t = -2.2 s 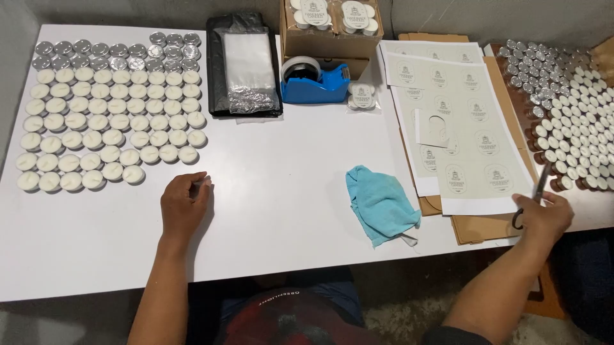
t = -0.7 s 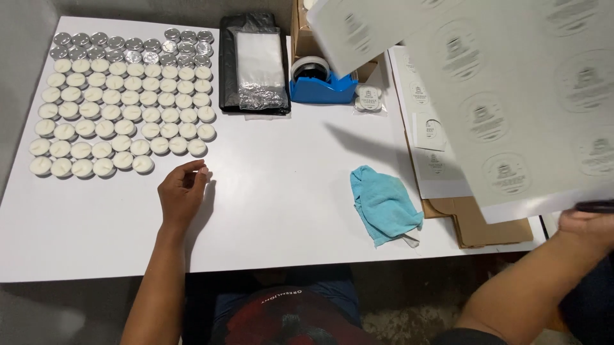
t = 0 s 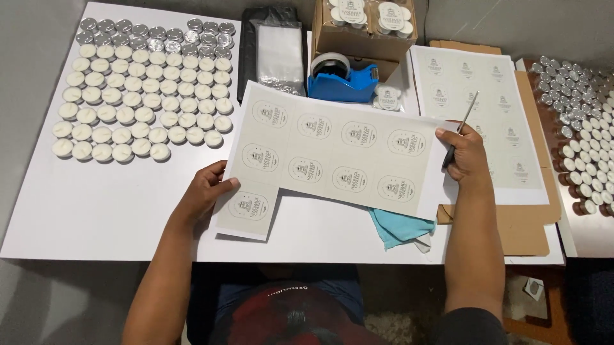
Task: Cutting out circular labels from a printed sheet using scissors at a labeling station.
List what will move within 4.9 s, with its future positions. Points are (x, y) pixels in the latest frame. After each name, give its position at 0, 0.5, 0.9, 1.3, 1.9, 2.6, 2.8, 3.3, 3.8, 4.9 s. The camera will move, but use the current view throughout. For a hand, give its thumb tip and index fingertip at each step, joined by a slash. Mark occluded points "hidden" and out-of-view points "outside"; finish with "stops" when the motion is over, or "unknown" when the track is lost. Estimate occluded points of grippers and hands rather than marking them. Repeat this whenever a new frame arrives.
black-handled scissors: (459, 132) (452, 132) (439, 143) (447, 168) (417, 198) (447, 202) (447, 202) (419, 198) (443, 200) (335, 211)
partly cut printed label sheet: (331, 155) (329, 165) (301, 155) (287, 147) (291, 147) (297, 139) (295, 134) (293, 138) (296, 136) (351, 143)
left hand: (240, 180)/(246, 165) (236, 173)/(236, 164) (217, 165)/(215, 147) (208, 162)/(205, 146) (211, 158)/(208, 143) (221, 146)/(218, 129) (220, 141)/(216, 126) (217, 146)/(214, 132) (217, 147)/(213, 133) (269, 146)/(270, 132)
right hand: (435, 133)/(444, 124) (427, 133)/(435, 127) (436, 159)/(430, 140) (423, 185)/(433, 164) (414, 214)/(423, 203) (440, 265)/(425, 246) (443, 241)/(437, 225) (417, 218)/(423, 208) (428, 220)/(438, 206) (317, 238)/(325, 213)

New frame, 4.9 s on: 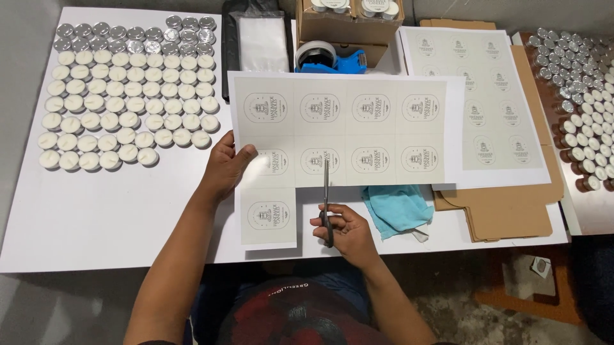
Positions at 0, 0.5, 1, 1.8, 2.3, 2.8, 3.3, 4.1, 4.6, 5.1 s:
black-handled scissors: (326, 206) (315, 206) (341, 183) (319, 189) (320, 205) (312, 198) (310, 197) (309, 197) stops
partly cut printed label sheet: (342, 134) (346, 137) (344, 154) (351, 177) (351, 176) (352, 174) (347, 173) stops
left hand: (255, 143)/(255, 129) (255, 146)/(256, 132) (261, 144)/(263, 128) (249, 201)/(244, 182) (246, 196)/(247, 177) (249, 198)/(250, 176) (247, 202)/(245, 171) (245, 203)/(242, 170) (246, 206)/(244, 172) (250, 208)/(248, 171)
right hand: (310, 234)/(318, 208) (300, 233)/(309, 207) (337, 204)/(344, 182) (323, 214)/(321, 193) (334, 215)/(331, 218) (323, 212)/(319, 206) (322, 215)/(315, 206) (324, 216)/(316, 204) (322, 219)/(314, 204) (319, 216)/(311, 201)

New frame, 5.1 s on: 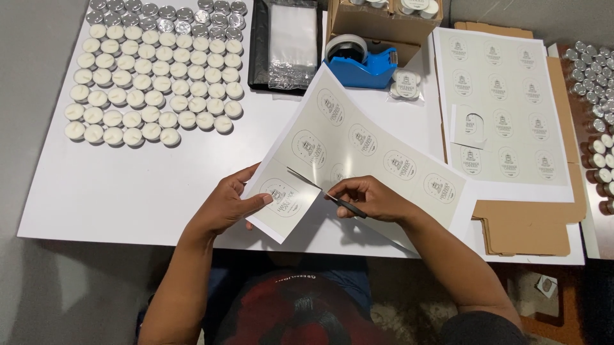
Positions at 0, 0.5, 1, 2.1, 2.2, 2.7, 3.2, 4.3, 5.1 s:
black-handled scissors: (325, 194) (324, 193) (323, 189) (320, 188) (320, 189) (319, 187) (410, 135) (606, 128) (496, 110)
partly cut printed label sheet: (369, 171) (369, 173) (373, 171) (376, 173) (376, 174) (375, 178) (375, 178) (510, 114) (486, 128)
square single-label piece: hidden hidden hidden (291, 207) (291, 207) (292, 206) (268, 188) (245, 145) (265, 149)
left hand: (271, 199)/(272, 162) (270, 199)/(271, 162) (277, 204)/(277, 165) (282, 208)/(284, 169) (282, 208)/(284, 170) (285, 209)/(287, 171) (264, 187)/(257, 161) (238, 158)/(238, 142) (255, 157)/(234, 130)
right hand: (338, 213)/(330, 198) (336, 214)/(329, 198) (333, 212)/(324, 194) (331, 212)/(323, 194) (332, 213)/(323, 194) (331, 210)/(323, 192) (414, 159)/(410, 136) (563, 138)/(589, 129) (480, 134)/(493, 116)

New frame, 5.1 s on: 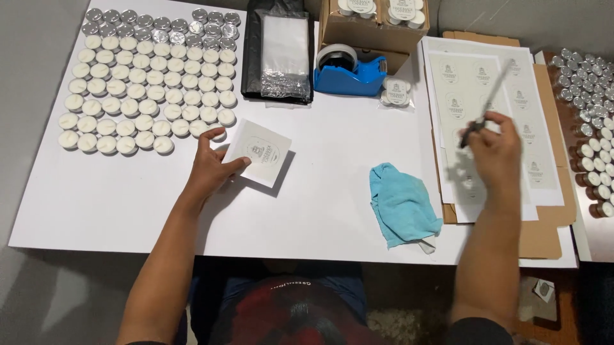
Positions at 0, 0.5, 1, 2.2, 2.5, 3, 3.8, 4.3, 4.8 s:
black-handled scissors: (483, 113) (314, 146) (320, 138) (304, 183) stops
square single-label piece: (258, 153) (286, 162) (286, 143) (285, 150) stops
left hand: (248, 161)/(227, 135) (271, 162)/(256, 122) (280, 166)/(271, 135) (273, 171)/(263, 138) stops
right hand: (468, 137)/(480, 119) (305, 167)/(314, 147) (300, 156)/(311, 143) (298, 197)/(299, 194) stops

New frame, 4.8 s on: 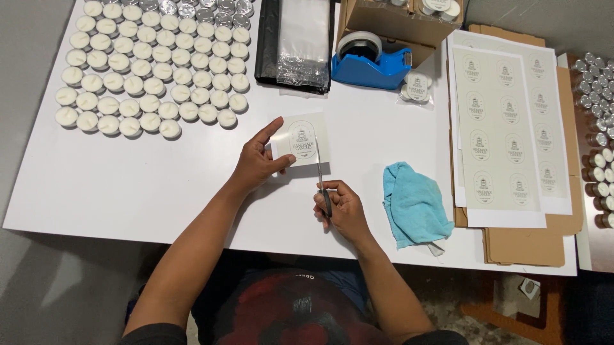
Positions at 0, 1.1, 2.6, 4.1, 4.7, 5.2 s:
black-handled scissors: (320, 177) (325, 175) (325, 176) (328, 173) stops
square single-label piece: (300, 141) (307, 144) (307, 144) (312, 149) (316, 155) (316, 155)
left hand: (290, 163)/(280, 127) (297, 170)/(287, 129) (296, 170)/(287, 130) (299, 174)/(292, 134) (301, 182)/(298, 139) (301, 182)/(297, 139)
right hand: (314, 196)/(317, 188) (321, 191)/(321, 182) (319, 193)/(321, 184) (319, 192)/(324, 183) (324, 188)/(355, 157) (324, 189)/(350, 164)

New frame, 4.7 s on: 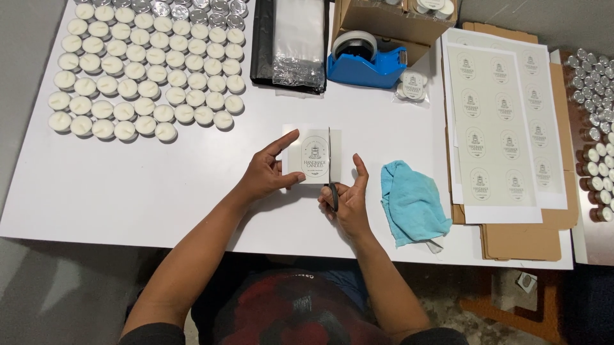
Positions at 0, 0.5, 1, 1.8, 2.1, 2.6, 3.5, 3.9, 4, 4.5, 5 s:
right hand: (322, 188)/(352, 156) (323, 189)/(347, 163) (322, 192)/(344, 169) (324, 193)/(345, 175) (324, 194)/(345, 177) (323, 196)/(344, 179) (322, 195)/(333, 178) (324, 198)/(328, 174) stops

